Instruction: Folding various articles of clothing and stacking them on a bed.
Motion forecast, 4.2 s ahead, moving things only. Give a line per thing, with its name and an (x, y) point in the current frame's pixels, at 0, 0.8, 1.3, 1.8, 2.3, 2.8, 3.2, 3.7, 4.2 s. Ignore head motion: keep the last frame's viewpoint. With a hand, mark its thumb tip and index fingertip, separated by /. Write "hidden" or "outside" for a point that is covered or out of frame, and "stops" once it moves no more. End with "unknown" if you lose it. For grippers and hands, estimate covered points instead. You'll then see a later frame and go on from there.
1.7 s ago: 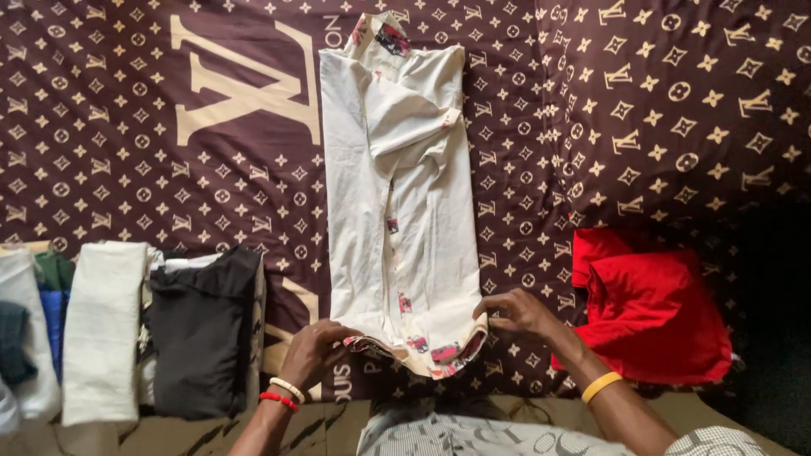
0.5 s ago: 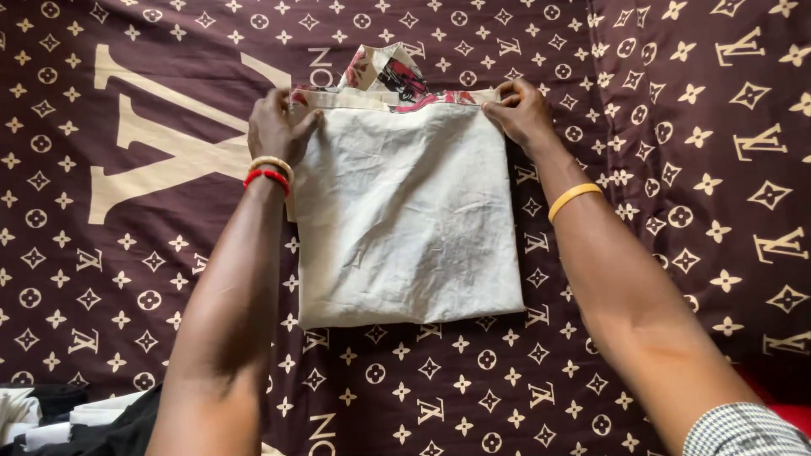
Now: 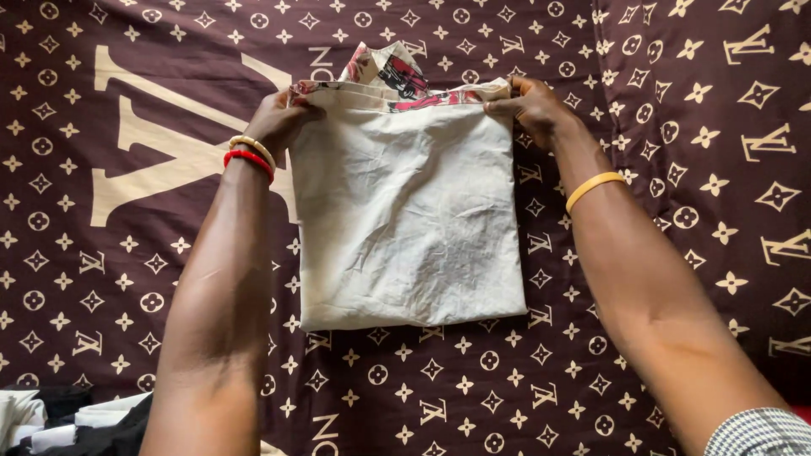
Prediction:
white shirt with floral collar: (408, 203) (410, 269) (409, 300) (404, 303) (413, 293) (379, 388) outside outside outside
left hand: (321, 112)/(323, 91) (306, 325)/(325, 271) (295, 290)/(306, 267) (300, 307)/(260, 294) (319, 279)/(309, 295) (239, 414)/(255, 394) outside outside outside
right hand: (490, 105)/(489, 91) (536, 279)/(515, 253) (512, 296)/(510, 245) (477, 248)/(502, 201) (489, 260)/(485, 257) (492, 316)/(488, 274) outside outside outside

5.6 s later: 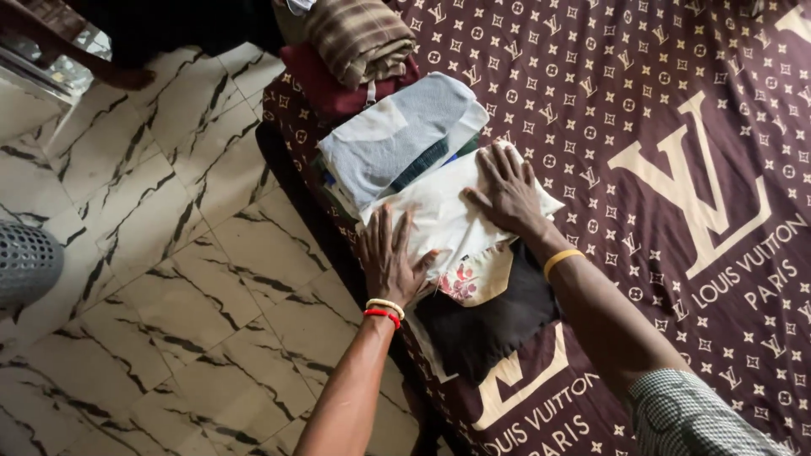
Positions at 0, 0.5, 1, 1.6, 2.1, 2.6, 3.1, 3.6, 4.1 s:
white shirt with floral collar: (454, 222) (472, 236) stops
left hand: (437, 253)/(407, 209) (379, 371)/(344, 336) outside outside outside outside outside unknown
right hand: (465, 191)/(482, 148) (540, 278)/(569, 231) outside outside outside outside unknown

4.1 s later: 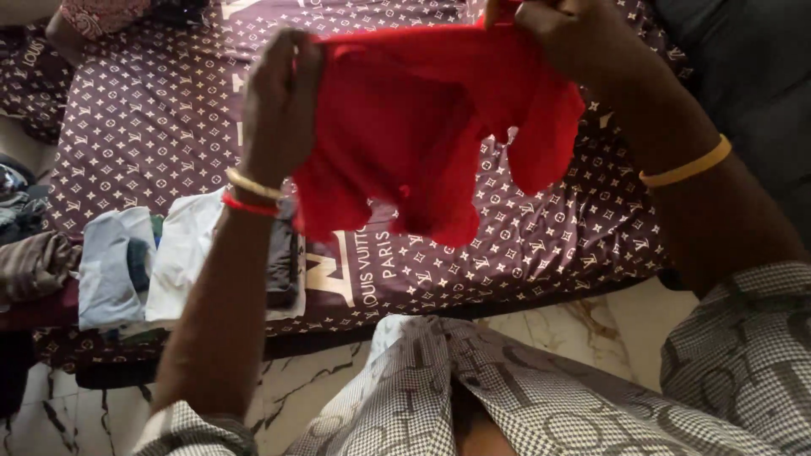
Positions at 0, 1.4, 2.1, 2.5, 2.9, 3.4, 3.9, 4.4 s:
red T-shirt: (418, 127) (408, 163) (420, 198) (423, 188) (417, 163) (433, 160) (454, 195) (471, 198)
left hand: (313, 54)/(319, 60) (313, 72)/(314, 89) (334, 130)/(339, 150) (338, 117)/(342, 137) (336, 79)/(341, 103) (401, 104)/(409, 116) (481, 139)/(477, 154) (495, 156)/(496, 150)
right hand: (525, 9)/(504, 18) (505, 71)/(490, 60) (503, 118)/(487, 103) (507, 106)/(490, 97) (512, 69)/(499, 42) (503, 33)/(499, 12) (469, 43)/(454, 17) (464, 61)/(444, 38)

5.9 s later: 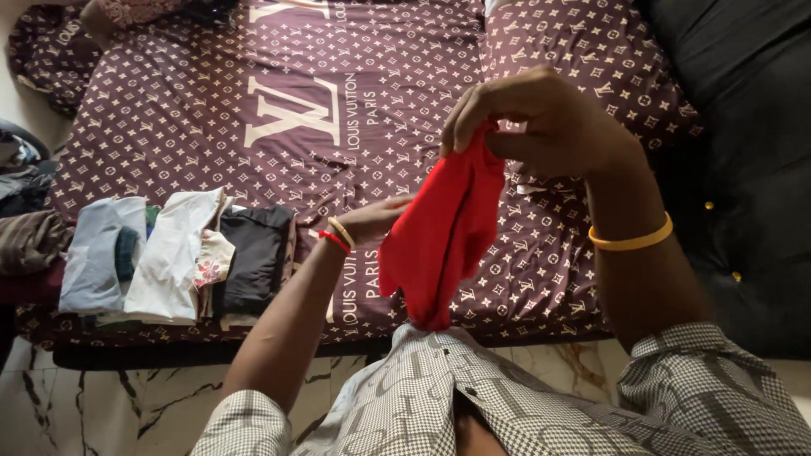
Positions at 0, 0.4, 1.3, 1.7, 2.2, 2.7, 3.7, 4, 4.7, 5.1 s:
red T-shirt: (444, 228) (436, 223) (423, 216) (437, 216) (420, 236) (411, 239) (443, 199) (432, 205) (459, 265) (441, 233)
left hand: (418, 212)/(428, 199) (364, 184)/(372, 191) (348, 179)/(353, 151) (359, 209)/(361, 190) (391, 183)/(393, 164) (371, 200)/(387, 192) (349, 200)/(338, 185) (302, 178)/(291, 163) (283, 304)/(279, 289) (289, 233)/(290, 222)
right hand: (477, 137)/(459, 146) (552, 141)/(547, 139) (552, 120)/(550, 117) (557, 150)/(552, 151) (516, 196)/(488, 181) (455, 181)/(442, 183) (572, 107)/(553, 65) (595, 124)/(583, 115) (659, 243)/(633, 230) (599, 191)/(588, 191)

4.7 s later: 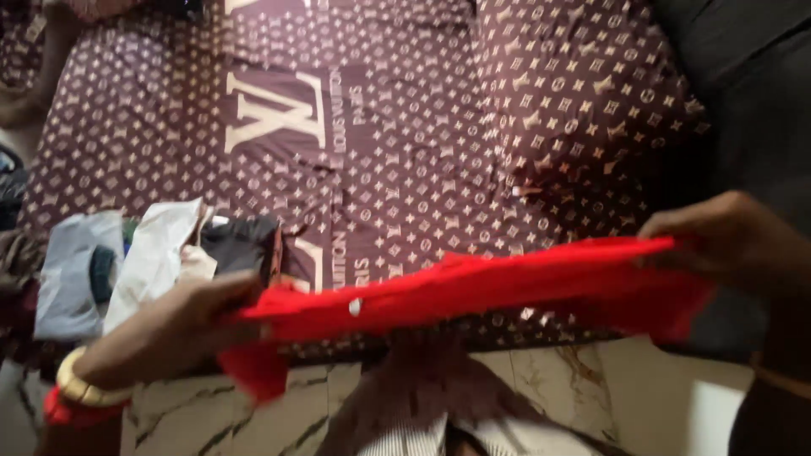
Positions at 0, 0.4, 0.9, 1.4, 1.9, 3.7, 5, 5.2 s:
red T-shirt: (456, 291) (438, 248) (414, 193) (400, 186) (397, 191) (405, 241) (411, 227) (401, 225)
left hand: (262, 336)/(258, 317) (271, 249)/(272, 236) (311, 133)/(317, 132) (320, 109)/(323, 103) (318, 134)/(295, 139) unknown
right hand: (677, 266)/(648, 251) (611, 201)/(599, 200) (518, 117)/(514, 115) (462, 88)/(465, 81) (479, 114)/(483, 111) (522, 320)/(522, 306) (527, 314)/(540, 306) (523, 308)/(536, 303)

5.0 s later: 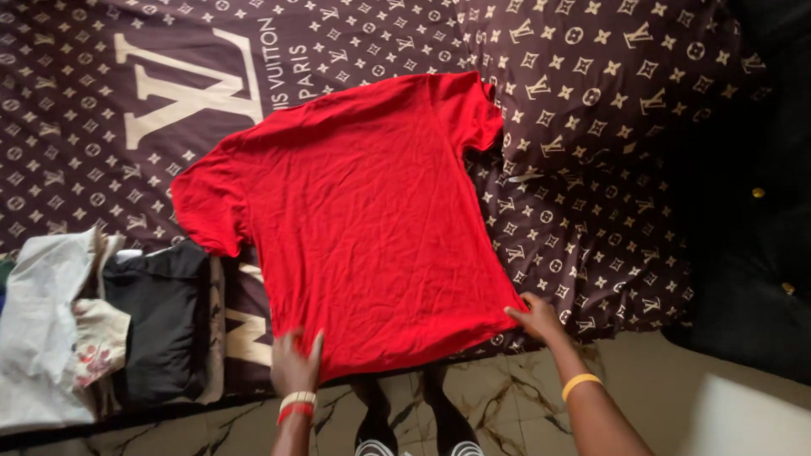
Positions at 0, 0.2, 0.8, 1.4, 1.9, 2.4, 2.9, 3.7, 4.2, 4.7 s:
red T-shirt: (367, 228) (359, 220) (364, 214) (336, 229) (352, 230) (359, 228) (358, 232) (342, 234) (346, 228) (337, 244)
left hand: (322, 334)/(302, 334) (395, 228)/(375, 219) (470, 127)/(469, 121) (354, 168)/(351, 172) (348, 135)/(336, 128) (380, 93)/(378, 67) (382, 84)/(378, 68) (335, 119)/(324, 97) (344, 81)/(345, 75) (337, 96)/(328, 74)
right hand: (504, 311)/(519, 298) (501, 304)/(514, 295) (501, 305)/(509, 291) (475, 332)/(469, 304) (473, 331)/(467, 305) (477, 344)/(473, 316) (442, 364)/(452, 354) (462, 318)/(469, 318) (467, 336)/(471, 333) (463, 336)/(468, 332)

